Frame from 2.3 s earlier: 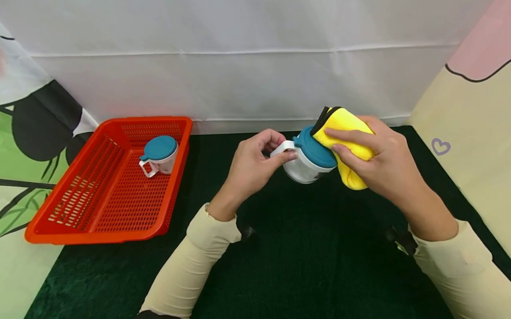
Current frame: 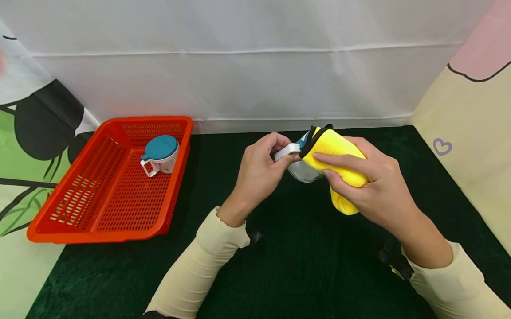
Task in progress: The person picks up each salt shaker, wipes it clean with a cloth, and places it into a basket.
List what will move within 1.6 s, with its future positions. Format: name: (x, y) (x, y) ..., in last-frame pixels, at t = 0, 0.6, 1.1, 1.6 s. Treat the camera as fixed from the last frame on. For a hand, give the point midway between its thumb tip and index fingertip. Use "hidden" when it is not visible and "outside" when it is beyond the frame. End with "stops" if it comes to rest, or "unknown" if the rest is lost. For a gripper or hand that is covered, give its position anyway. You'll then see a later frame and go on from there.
white salt shaker with blue lid: (306, 163) (305, 146) (292, 133) (261, 120)
yellow cloth with black trim: (337, 162) (354, 161) (361, 157) (359, 160)
left hand: (288, 153) (278, 142) (261, 134) (229, 121)
right hand: (315, 166) (332, 165) (342, 157) (338, 158)

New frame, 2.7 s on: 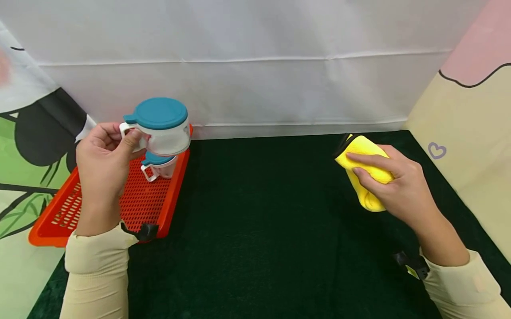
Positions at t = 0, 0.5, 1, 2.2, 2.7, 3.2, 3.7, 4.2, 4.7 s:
white salt shaker with blue lid: (164, 127) (143, 150) (142, 171) (154, 188) (147, 192) stops
yellow cloth with black trim: (365, 167) (370, 171) (373, 173) (376, 178) (378, 179) (379, 178) (381, 172) (380, 165) (379, 169)
left hand: (130, 130) (111, 154) (114, 176) (129, 196) (121, 202) (117, 204) (108, 189) (126, 176) (159, 157)
right hand: (345, 165) (350, 168) (353, 169) (355, 174) (357, 176) (357, 175) (360, 167) (360, 158) (359, 160)

